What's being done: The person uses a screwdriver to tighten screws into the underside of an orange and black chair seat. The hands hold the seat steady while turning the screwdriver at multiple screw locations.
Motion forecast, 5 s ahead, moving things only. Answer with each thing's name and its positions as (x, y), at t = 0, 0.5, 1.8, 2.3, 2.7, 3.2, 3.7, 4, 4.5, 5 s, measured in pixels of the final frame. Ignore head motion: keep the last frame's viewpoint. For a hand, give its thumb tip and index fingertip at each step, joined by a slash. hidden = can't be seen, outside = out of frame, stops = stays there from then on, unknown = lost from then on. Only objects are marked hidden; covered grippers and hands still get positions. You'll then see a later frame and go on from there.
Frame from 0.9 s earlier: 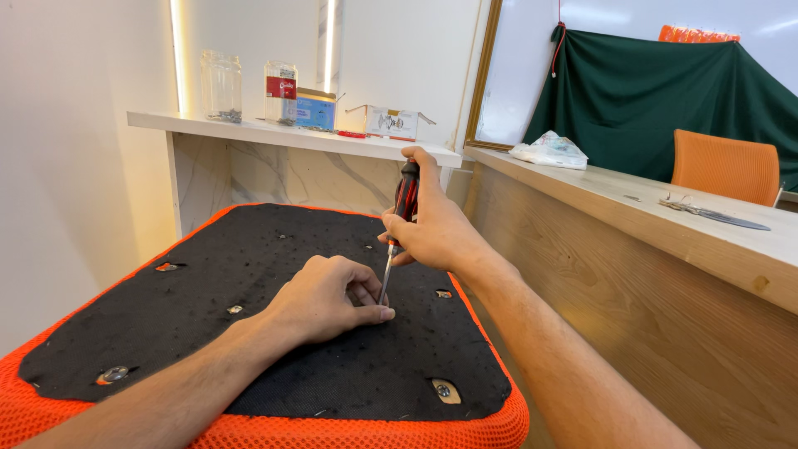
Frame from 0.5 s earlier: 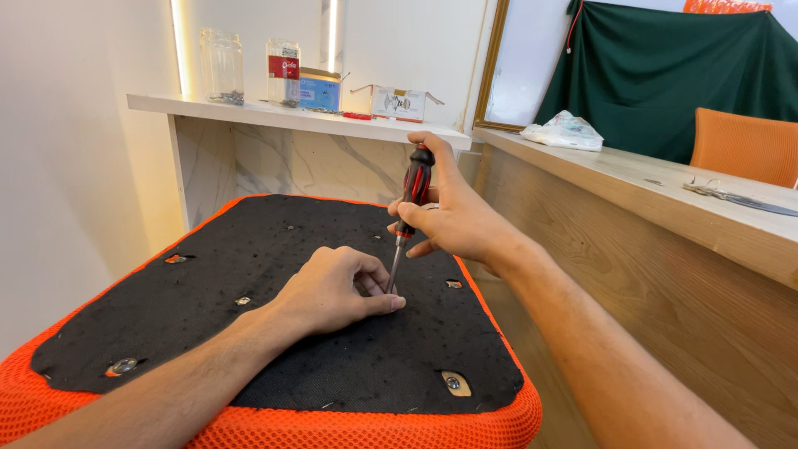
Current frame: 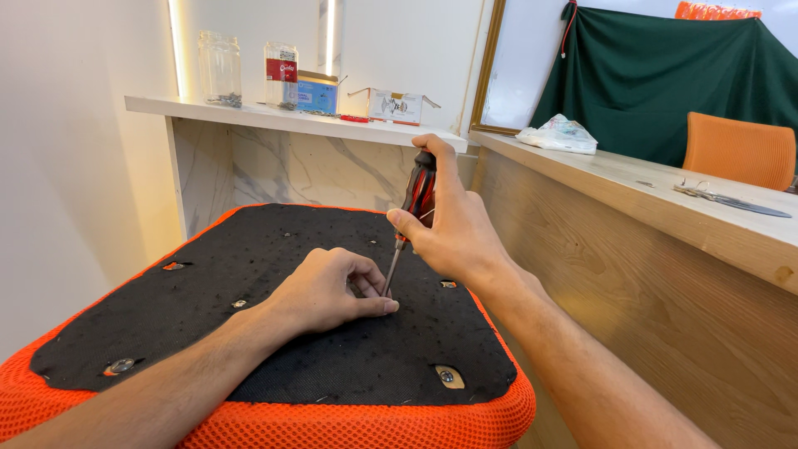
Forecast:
red and black screwdriver: (413, 215) (405, 210) (393, 209) (409, 213) (409, 217) (409, 215) (402, 212) (395, 215) (394, 212) (374, 212)
left hand: (391, 310)/(378, 298) (390, 310)/(378, 301) (386, 309)/(369, 299) (381, 312)/(366, 304) (377, 343)/(366, 309) stops
right hand: (393, 216)/(421, 142) (388, 222)/(416, 140) (379, 217)/(403, 134) (390, 214)/(428, 144) (398, 217)/(427, 146) (393, 215)/(424, 134) (390, 218)/(414, 129) (385, 214)/(405, 124) (386, 218)/(404, 128) (372, 227)/(375, 130)

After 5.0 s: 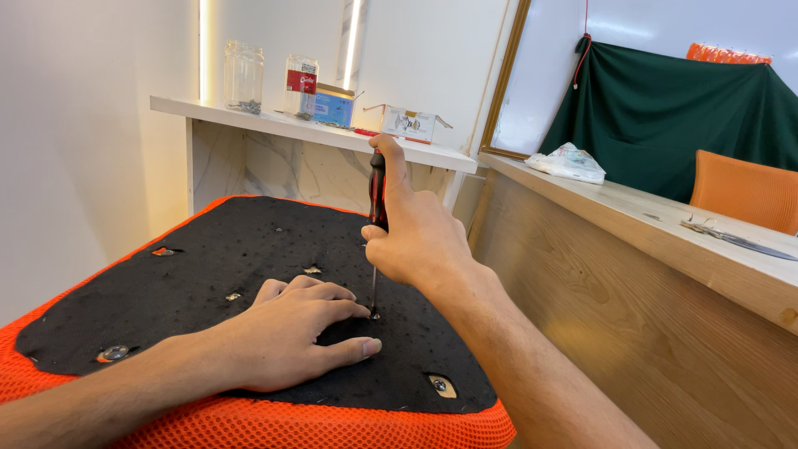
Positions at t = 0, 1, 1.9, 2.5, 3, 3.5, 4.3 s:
red and black screwdriver: (378, 222) (391, 223) (404, 226) (392, 224) (408, 226) (407, 222) (413, 226)
right hand: (374, 236)/(385, 142) (378, 226)/(401, 150) (386, 220)/(419, 143) (379, 222)/(400, 143) (396, 219)/(432, 155) (396, 214)/(426, 143) (403, 209)/(439, 155)

